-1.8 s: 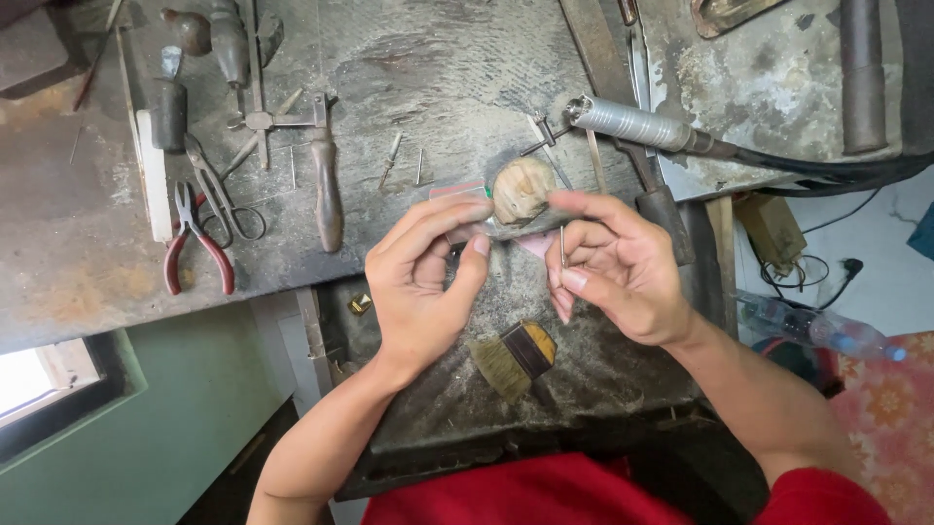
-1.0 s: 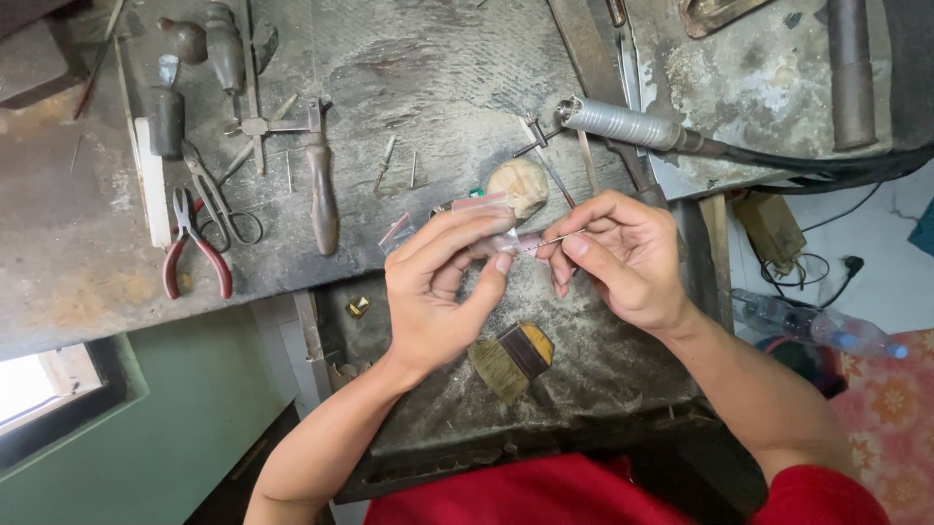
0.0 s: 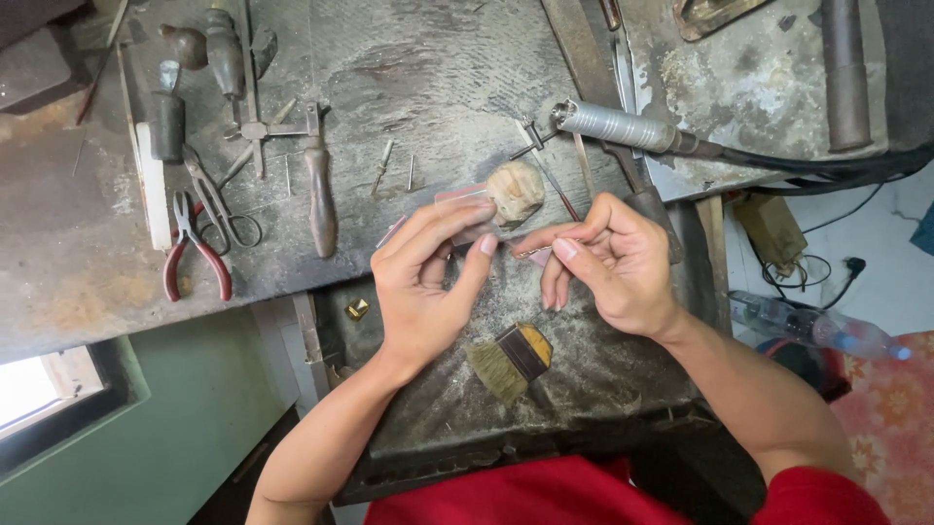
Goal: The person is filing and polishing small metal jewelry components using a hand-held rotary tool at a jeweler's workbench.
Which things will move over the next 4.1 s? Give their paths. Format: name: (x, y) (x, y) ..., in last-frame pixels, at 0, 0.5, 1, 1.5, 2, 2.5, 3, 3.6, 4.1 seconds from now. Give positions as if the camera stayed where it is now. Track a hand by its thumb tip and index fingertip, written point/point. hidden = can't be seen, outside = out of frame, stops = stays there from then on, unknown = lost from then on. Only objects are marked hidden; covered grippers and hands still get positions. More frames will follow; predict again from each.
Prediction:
small clear zip bag with red stripe: (467, 216) (488, 233) (495, 236) (502, 240) (507, 239) (506, 239) (510, 242) (514, 244) (517, 246)
thin steel bur: (540, 251) (540, 231) (530, 252) (528, 260) (530, 260) (528, 259) (533, 260) hidden hidden
left hand: (491, 236)/(490, 212) (508, 250)/(509, 230) (512, 255)/(518, 232) (520, 261)/(527, 235) (526, 261)/(532, 230) (526, 260)/(534, 235) (532, 264)/(537, 238) (534, 276)/(547, 245) (528, 269)/(543, 234)
right hand: (560, 240)/(566, 250) (548, 237)/(536, 222) (532, 245)/(525, 229) (533, 250)/(527, 247) (534, 242)/(529, 250) (536, 247)/(535, 238) (536, 247)/(548, 214) (539, 247)/(550, 214) (542, 247)/(556, 217)

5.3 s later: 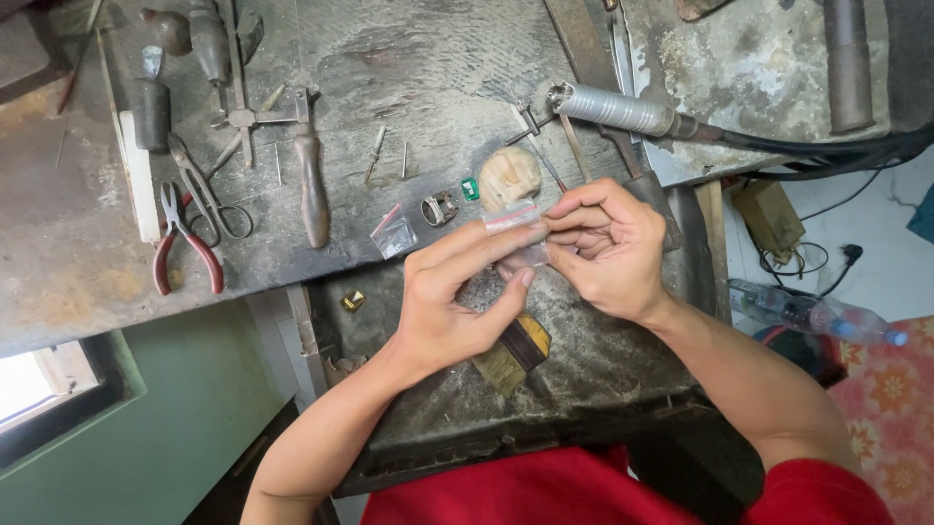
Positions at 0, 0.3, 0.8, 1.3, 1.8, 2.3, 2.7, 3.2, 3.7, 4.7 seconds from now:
small clear zip bag with red stripe: (515, 238) (515, 238) (511, 233) (421, 180) (418, 189) (396, 222) stops
thin steel bur: hidden (537, 264) (533, 259) (515, 234) (520, 228) (513, 228) (516, 229) (482, 199) (322, 93) (356, 72)
left hand: (534, 263)/(547, 229) (532, 259)/(546, 223) (529, 257)/(541, 221) (448, 204)/(437, 163) (448, 208)/(434, 164) (389, 217)/(398, 197) (366, 213)/(369, 186) (512, 344)/(556, 327) (486, 336)/(557, 325) (477, 333)/(544, 317)
right hand: (539, 244)/(558, 209) (542, 241)/(561, 207) (537, 243)/(555, 207) (527, 235)/(542, 208) (534, 227)/(544, 206) (531, 232)/(541, 211) (533, 233)/(546, 210) (485, 209)/(502, 181) (354, 98)/(319, 50) (384, 64)/(350, 28)

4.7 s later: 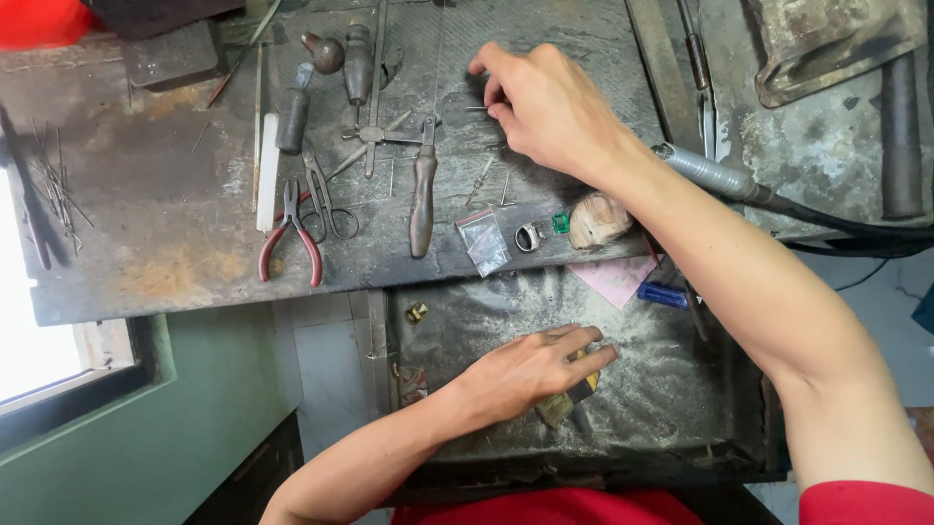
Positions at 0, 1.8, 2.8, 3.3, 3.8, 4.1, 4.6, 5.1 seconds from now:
thin steel bur: (480, 109) (506, 108) stops
left hand: (538, 358)/(609, 350) (614, 469)/(657, 470) (535, 321)/(590, 379) (539, 325)/(618, 392) (533, 340)/(600, 384) (614, 464)/(628, 391) (625, 405)/(635, 362) (613, 418)/(604, 362)
right hand: (500, 106)/(478, 73) (738, 355)/(617, 370) (522, 411)/(496, 375) (529, 423)/(509, 391) (545, 409)/(513, 397) (568, 424)/(586, 392) (555, 390)/(545, 390) (540, 387)/(521, 390)

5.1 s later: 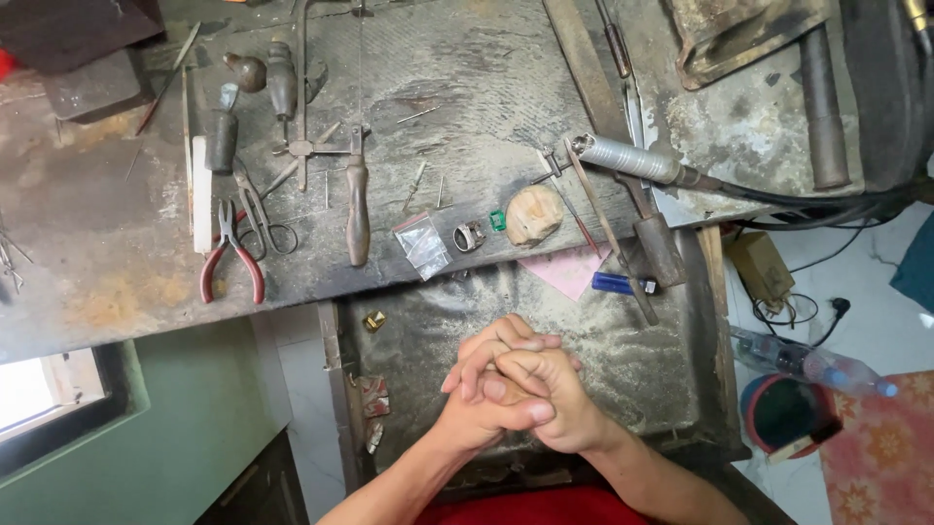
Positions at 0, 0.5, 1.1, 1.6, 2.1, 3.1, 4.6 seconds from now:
left hand: (548, 411)/(541, 356) (566, 421)/(547, 324) (471, 390)/(490, 400) (553, 494)/(592, 493) (599, 435)/(580, 452) (590, 371)/(576, 413) (408, 192)/(452, 214)
right hand: (484, 385)/(467, 389) (516, 398)/(550, 387) (554, 384)/(582, 369) (522, 412)/(477, 403) (547, 376)/(531, 412) (567, 315)/(555, 332) (554, 324)/(553, 352)

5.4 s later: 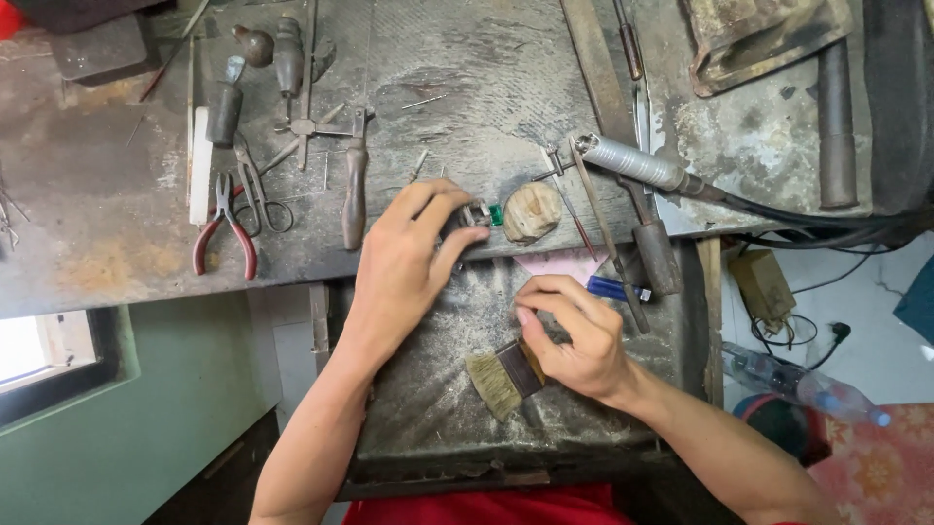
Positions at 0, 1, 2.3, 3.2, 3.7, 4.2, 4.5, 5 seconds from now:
left hand: (484, 230)/(468, 204) (399, 181)/(378, 150) (175, 38)/(29, 18) (142, 71)/(68, 44) (137, 73)/(65, 49) (139, 79)/(71, 50) (142, 82)/(67, 46) (142, 87)/(51, 35)
right hand: (521, 307)/(519, 308) (519, 306)/(513, 306) (517, 313)/(513, 297) stops

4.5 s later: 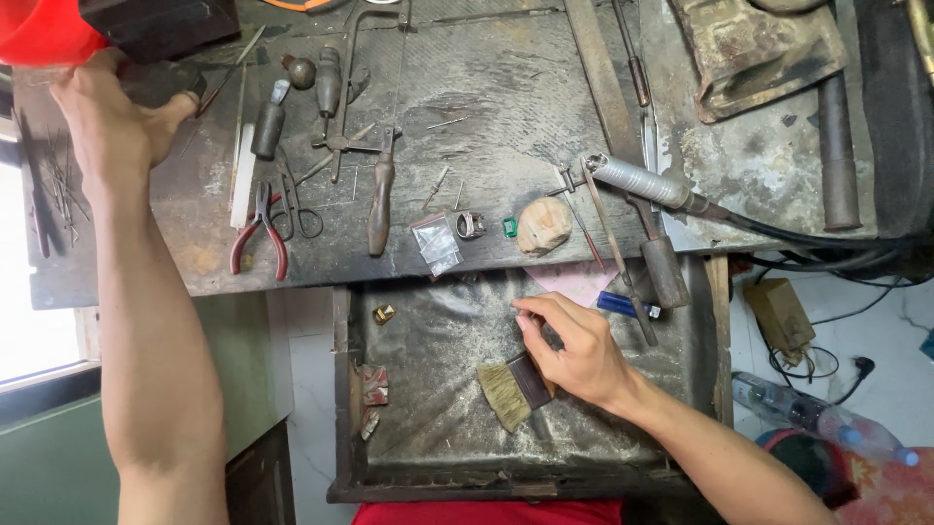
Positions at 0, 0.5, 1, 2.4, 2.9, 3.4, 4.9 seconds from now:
small clear zip bag with red stripe: (436, 245) (436, 245) (436, 245) (436, 245) (436, 245) (436, 245) (497, 300)
dark rectangular block: (158, 83) (160, 85) (158, 86) (126, 122) (497, 347) (497, 346) (566, 385)
left hand: (189, 104)/(128, 72) (189, 108)/(116, 62) (180, 109)/(126, 68) (160, 144)/(100, 81) (522, 391)/(505, 300) (428, 237)/(425, 204) (494, 301)/(481, 273)
right hand: (521, 319)/(515, 303) (521, 319)/(514, 303) (521, 319)/(513, 301) (519, 319)/(512, 302) (497, 359)/(498, 317) (498, 363)/(491, 326) (564, 428)/(572, 375)

